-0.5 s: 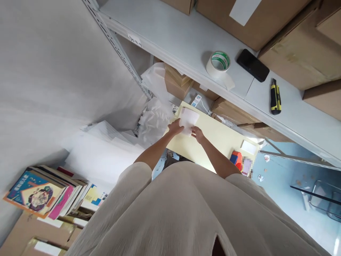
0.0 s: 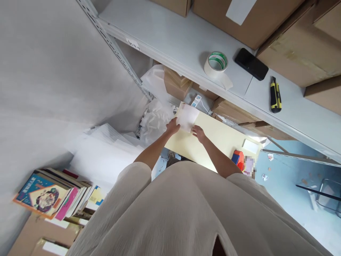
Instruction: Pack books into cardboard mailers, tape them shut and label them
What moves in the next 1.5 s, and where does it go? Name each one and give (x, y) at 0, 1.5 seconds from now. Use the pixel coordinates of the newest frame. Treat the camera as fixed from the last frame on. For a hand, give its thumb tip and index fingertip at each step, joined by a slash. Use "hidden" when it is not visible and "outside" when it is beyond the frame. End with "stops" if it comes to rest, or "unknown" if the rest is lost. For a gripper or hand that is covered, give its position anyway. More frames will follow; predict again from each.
white foam-wrapped book: (188, 117) (189, 133)
right hand: (192, 127)/(193, 125) (196, 169)/(196, 167)

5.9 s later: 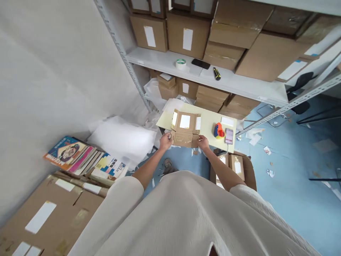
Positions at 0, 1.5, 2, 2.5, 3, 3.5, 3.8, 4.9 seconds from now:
small cardboard mailer with white labels: (185, 129) (188, 114) (188, 116) (189, 115) (197, 108) (198, 110) stops
left hand: (171, 139)/(172, 135) (176, 120)/(177, 117) (177, 121)/(177, 120) (176, 118)/(175, 117) (184, 105)/(184, 104) (187, 105)/(189, 103) (189, 109)/(189, 105) (188, 108)/(190, 104)
right hand: (197, 141)/(196, 137) (199, 119)/(199, 120) unknown

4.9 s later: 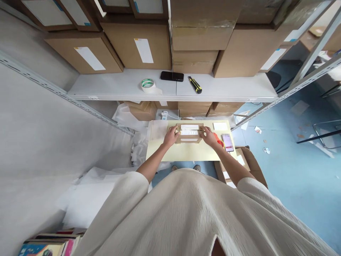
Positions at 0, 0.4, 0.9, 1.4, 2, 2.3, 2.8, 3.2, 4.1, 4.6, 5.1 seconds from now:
small cardboard mailer with white labels: (190, 132) (190, 133) (191, 136) (189, 139) (187, 137) (182, 143) (188, 141) (186, 140) (188, 138) stops
orange and blue tape dispenser: (218, 141) (218, 141) (218, 141) (218, 141) (218, 141) (218, 141) (218, 141) (218, 141) (215, 135) (196, 128) (198, 131)
left hand: (178, 133)/(178, 127) (181, 132)/(179, 126) (182, 137)/(181, 131) (178, 139)/(177, 133) (176, 136)/(175, 130) (172, 141)/(171, 135) (180, 140)/(180, 132) (186, 144)/(188, 137) (189, 140)/(187, 134) (187, 141)/(187, 134) (183, 133)/(184, 129)
right hand: (201, 133)/(200, 127) (201, 130)/(200, 125) (204, 136)/(202, 129) (200, 137)/(198, 131) (199, 135)/(197, 128) (194, 139)/(191, 132) (199, 140)/(197, 133) (202, 141)/(202, 135) (220, 136)/(217, 137) (199, 127)/(200, 128) (198, 137)/(203, 131)

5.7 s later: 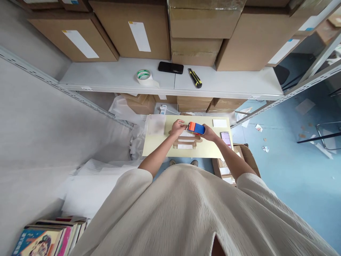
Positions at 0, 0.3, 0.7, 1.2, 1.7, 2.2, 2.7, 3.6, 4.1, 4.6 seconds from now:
orange and blue tape dispenser: (196, 129) (192, 127) (191, 127) (189, 128) (185, 129) (184, 128) (183, 129) (193, 128) (220, 132) (213, 132)
left hand: (187, 127)/(184, 123) (181, 125)/(175, 120) (171, 125)/(166, 122) (170, 127)/(165, 123) (170, 131)/(166, 127) (174, 133)/(171, 130) (176, 132)/(176, 124) (179, 137)/(177, 124) stops
right hand: (196, 135)/(201, 129) (196, 135)/(198, 127) (195, 133)/(198, 127) (193, 134)/(198, 128) (193, 134)/(195, 127) (192, 135)/(195, 127) (194, 134)/(194, 127) (199, 135)/(201, 128) (224, 138)/(224, 133) (215, 137)/(212, 132)

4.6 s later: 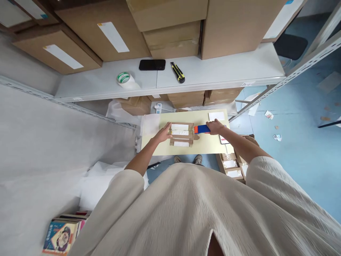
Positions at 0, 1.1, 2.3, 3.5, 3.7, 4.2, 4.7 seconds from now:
small cardboard mailer with white labels: (181, 134) (182, 135) (180, 125) (180, 127) stops
orange and blue tape dispenser: (203, 129) (207, 131) (209, 135) stops
left hand: (171, 136)/(171, 122) (173, 138)/(173, 124) (169, 133)/(168, 124) (162, 128)/(164, 129) (164, 126)/(165, 124) (171, 138)/(172, 129) (171, 137)/(170, 126)
right hand: (210, 133)/(207, 127) (202, 133)/(206, 130) (190, 132)/(192, 126) (199, 126)/(197, 126) (199, 124)/(199, 122) (188, 136)/(186, 122) (188, 140)/(185, 120)

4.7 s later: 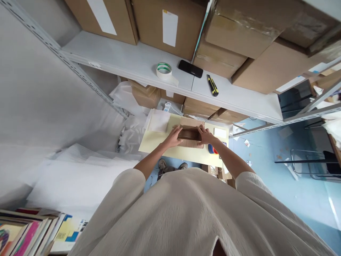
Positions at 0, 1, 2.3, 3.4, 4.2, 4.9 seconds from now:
white foam-wrapped book: (159, 121) (160, 120) (163, 115) (192, 134) stops
left hand: (182, 139)/(182, 128) (154, 124)/(150, 119) (156, 121)/(153, 116) (186, 133)/(188, 130) (190, 137)/(192, 130) (186, 139)/(189, 134)

